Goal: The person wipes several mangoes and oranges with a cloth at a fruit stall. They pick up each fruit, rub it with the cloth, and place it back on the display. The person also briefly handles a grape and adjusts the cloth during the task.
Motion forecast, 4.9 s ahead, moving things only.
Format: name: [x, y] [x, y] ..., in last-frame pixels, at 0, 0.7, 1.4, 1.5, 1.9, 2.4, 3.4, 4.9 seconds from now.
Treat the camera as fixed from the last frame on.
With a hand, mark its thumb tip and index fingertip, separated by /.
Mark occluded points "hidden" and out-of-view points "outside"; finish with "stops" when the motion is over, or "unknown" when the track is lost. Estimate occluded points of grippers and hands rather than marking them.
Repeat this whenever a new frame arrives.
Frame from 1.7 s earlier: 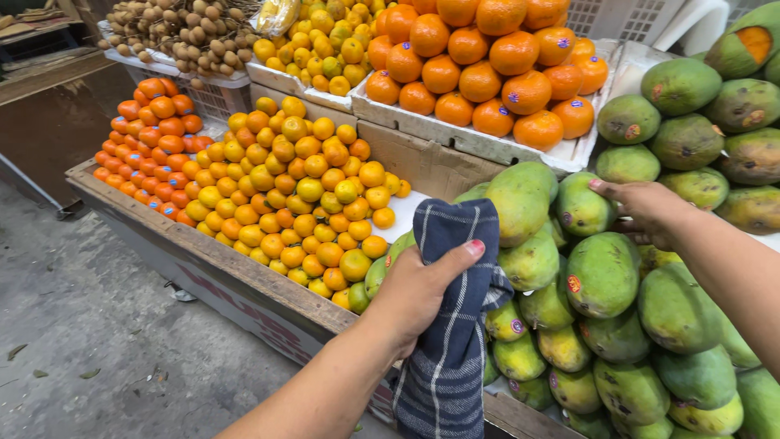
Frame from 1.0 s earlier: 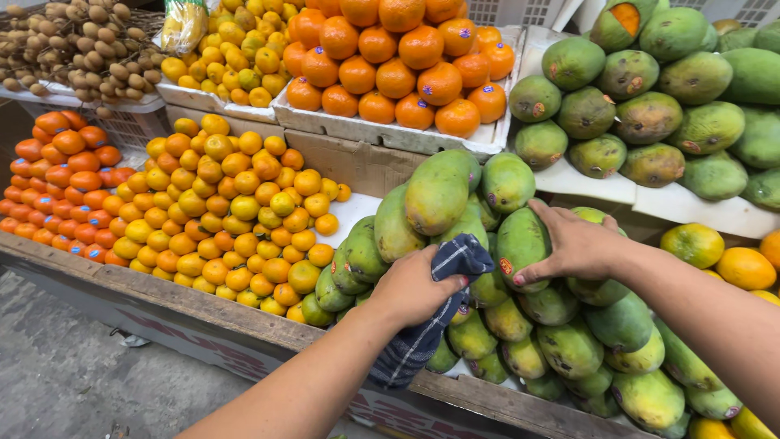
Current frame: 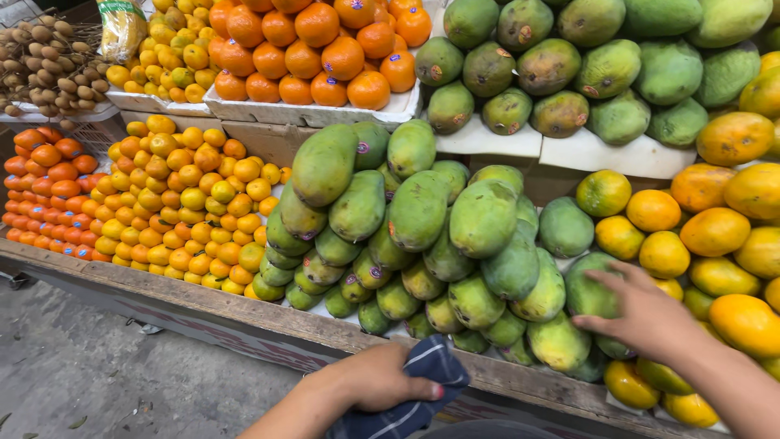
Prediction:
navy plaid cloth: [414, 390] [472, 274] [524, 264] [471, 284] [412, 254] [389, 268] [353, 259] [390, 169]
green mango with purple sticker: [595, 293] [666, 228] [579, 245] [532, 211] [484, 182] [408, 203] [387, 266] [491, 123]
left hand: [437, 394]/[428, 372] [509, 207]/[510, 218] [543, 164]/[544, 170] [459, 124]/[524, 139] [385, 125]/[440, 134] [355, 149]/[382, 156] [363, 164]/[366, 178] [426, 132]/[424, 129]
right hand: [581, 325]/[589, 273] [699, 183]/[632, 188] [574, 172]/[533, 169] [554, 179]/[529, 149] [494, 258]/[518, 133] [429, 217]/[427, 165] [414, 226]/[392, 236] [519, 75]/[489, 104]

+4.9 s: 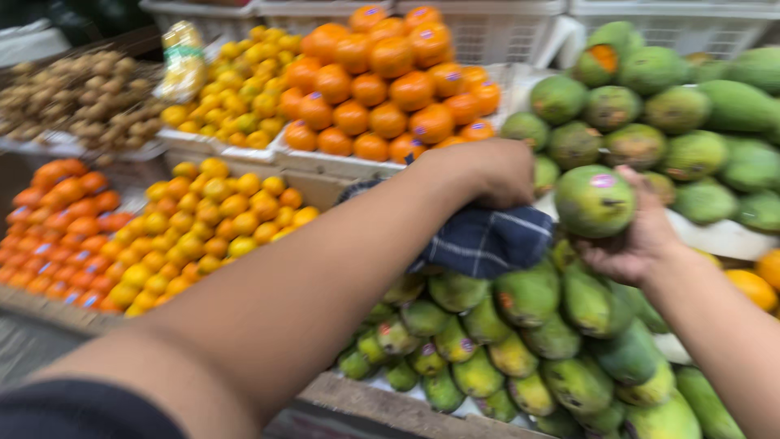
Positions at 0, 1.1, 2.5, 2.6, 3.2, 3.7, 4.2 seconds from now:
navy plaid cloth: [481, 238] [464, 162] [446, 282] [444, 272] [385, 261] [539, 317] [577, 432]
long green mango: hidden hidden [492, 212] [487, 199] [486, 220] [497, 238] [497, 238]
green mango with purple sticker: [594, 201] [543, 207] [516, 222] [507, 216] [514, 216] stops
dark green mango: [655, 303] [655, 303] hidden hidden hidden [625, 302] [620, 305]
left hand: [532, 206]/[518, 200] [537, 139]/[488, 139] [502, 262]/[462, 203] [501, 251]/[455, 197] [496, 278]/[463, 194] [599, 266]/[553, 208] [646, 369]/[584, 318]
right hand: [617, 158]/[575, 181] [540, 167]/[526, 186] [494, 241]/[485, 187] [487, 245]/[475, 197] [516, 250]/[508, 214] [650, 333]/[604, 282] [642, 341]/[602, 281]

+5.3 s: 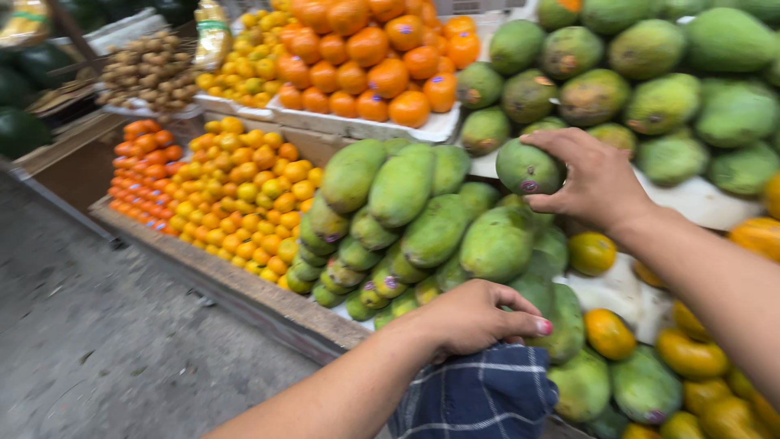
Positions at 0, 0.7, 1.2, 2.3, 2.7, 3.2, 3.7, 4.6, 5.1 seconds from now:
navy plaid cloth: [475, 396] [440, 355] [437, 354] [272, 295] [390, 337] outside outside outside [619, 438]
dark green mango: [529, 166] [485, 178] [489, 179] [493, 171] stops
smooth green mango: [646, 384] [646, 384] [646, 384] [646, 384] [646, 384] [646, 384] [634, 359] hidden hidden
left hand: [545, 329]/[534, 330] [486, 296]/[480, 298] [480, 296]/[478, 303] [253, 193]/[281, 219] [419, 341]/[383, 283] [547, 382]/[556, 415] [659, 364]/[706, 378] [622, 332]/[680, 346] [616, 326]/[670, 347]
right hand: [529, 198]/[525, 136] [456, 192]/[462, 140] [461, 199]/[473, 141] [301, 241]/[232, 264] [445, 292]/[385, 316] outside [710, 438]/[696, 381] outside/[680, 395] outside/[679, 395]

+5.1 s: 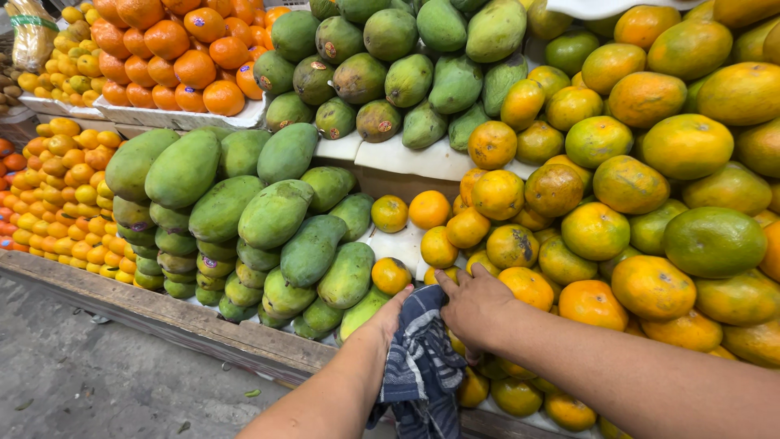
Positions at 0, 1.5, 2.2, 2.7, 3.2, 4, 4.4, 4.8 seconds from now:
navy plaid cloth: [420, 363] [346, 429] [357, 416] [313, 418] [262, 258] [285, 195] [278, 225] [269, 216]
smooth green mango: hidden [380, 353] [387, 348] [353, 320] [377, 232] [258, 161] [228, 185] [208, 218]
left hand: [420, 273]/[459, 283] [376, 354]/[373, 369] [394, 351]/[374, 355] [329, 323]/[353, 336] [202, 131]/[276, 151] [282, 77]/[318, 81] [257, 135]/[248, 106] [290, 148]/[309, 132]
right hand: [479, 364]/[459, 319] [480, 360]/[456, 311] [476, 364]/[451, 303] [429, 337]/[417, 287] [416, 189]/[378, 211] [335, 116]/[309, 121] [330, 137]/[317, 140] [272, 172]/[241, 181]

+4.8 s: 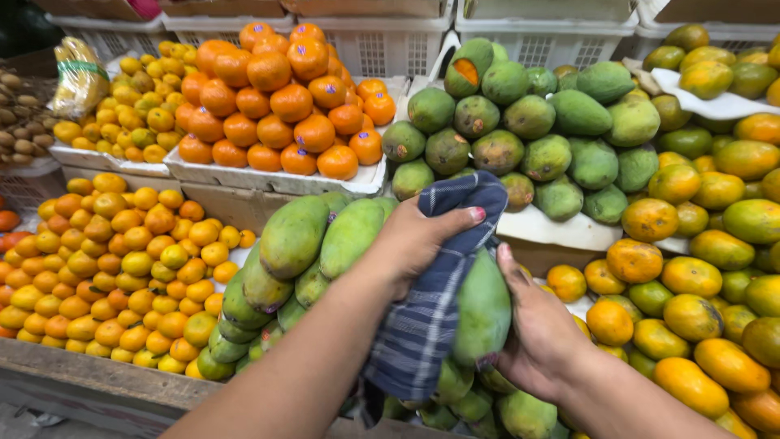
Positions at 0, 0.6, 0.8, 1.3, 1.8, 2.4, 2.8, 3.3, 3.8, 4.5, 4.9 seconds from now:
navy plaid cloth: [429, 293] [451, 335] [451, 361] [387, 390] [389, 401] outside outside outside outside [518, 421] [522, 411]
smooth green mango: [480, 307] [510, 324] [480, 344] [418, 237] [417, 250] stops
yellowish green mango: [503, 356] [503, 356] [503, 356] [503, 356] [503, 356] [503, 356] [503, 356] [503, 356] [499, 350] [505, 270] [508, 217]
left hand: [470, 223]/[472, 205] [455, 247]/[467, 251] [425, 279]/[435, 265] [346, 336]/[349, 312] [342, 346]/[362, 337] [391, 404]/[400, 404] [593, 425]/[567, 406] outside [455, 365]/[480, 392] [473, 327]/[510, 347] [476, 332]/[513, 346]
right hand: [501, 252]/[451, 259] [514, 289]/[468, 299] [485, 344]/[452, 326] [407, 219]/[429, 191] [406, 225]/[445, 211] [533, 396]/[507, 408] [638, 384]/[537, 417] outside [489, 367]/[494, 314] [506, 375]/[501, 306] [494, 196]/[478, 180]

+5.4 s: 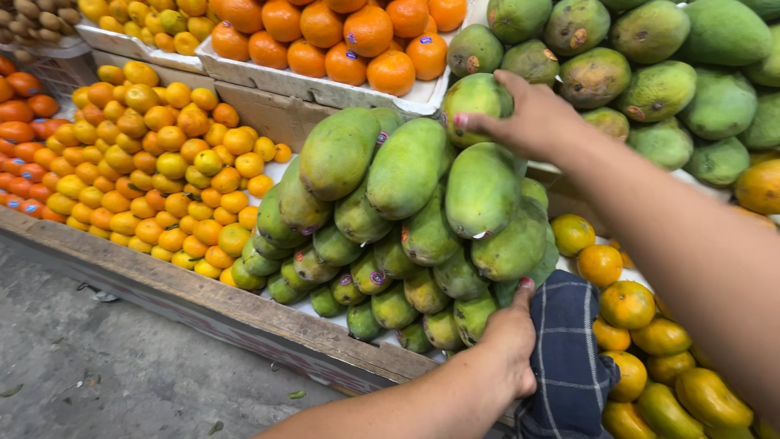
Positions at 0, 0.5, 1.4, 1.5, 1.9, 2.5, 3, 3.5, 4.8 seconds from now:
navy plaid cloth: [567, 354] [561, 360] [551, 384] [541, 387] [533, 382] [503, 380] [479, 344] [455, 365] [456, 219]
smooth green mango: [481, 189] [479, 190] [624, 287] [592, 325] [574, 326] [549, 326] stops
yellowish green mango: [477, 109] [475, 110] [475, 110] [475, 110] [475, 110] [475, 110] [475, 110] [473, 108] [544, 162]
left hand: [525, 277]/[553, 303] [520, 277]/[551, 299] [514, 284]/[553, 304] [510, 284]/[545, 306] [511, 288]/[546, 316] [508, 304]/[529, 322] [453, 253]/[487, 285] [463, 372]/[469, 351] [488, 78]/[491, 72]
right hand: [429, 121]/[486, 51] [458, 164]/[490, 123] [614, 275]/[606, 240] [573, 338]/[568, 283] [523, 341]/[552, 276] [540, 261]/[557, 222] [501, 240]/[524, 189] [434, 136]/[444, 74] [584, 158]/[569, 71]

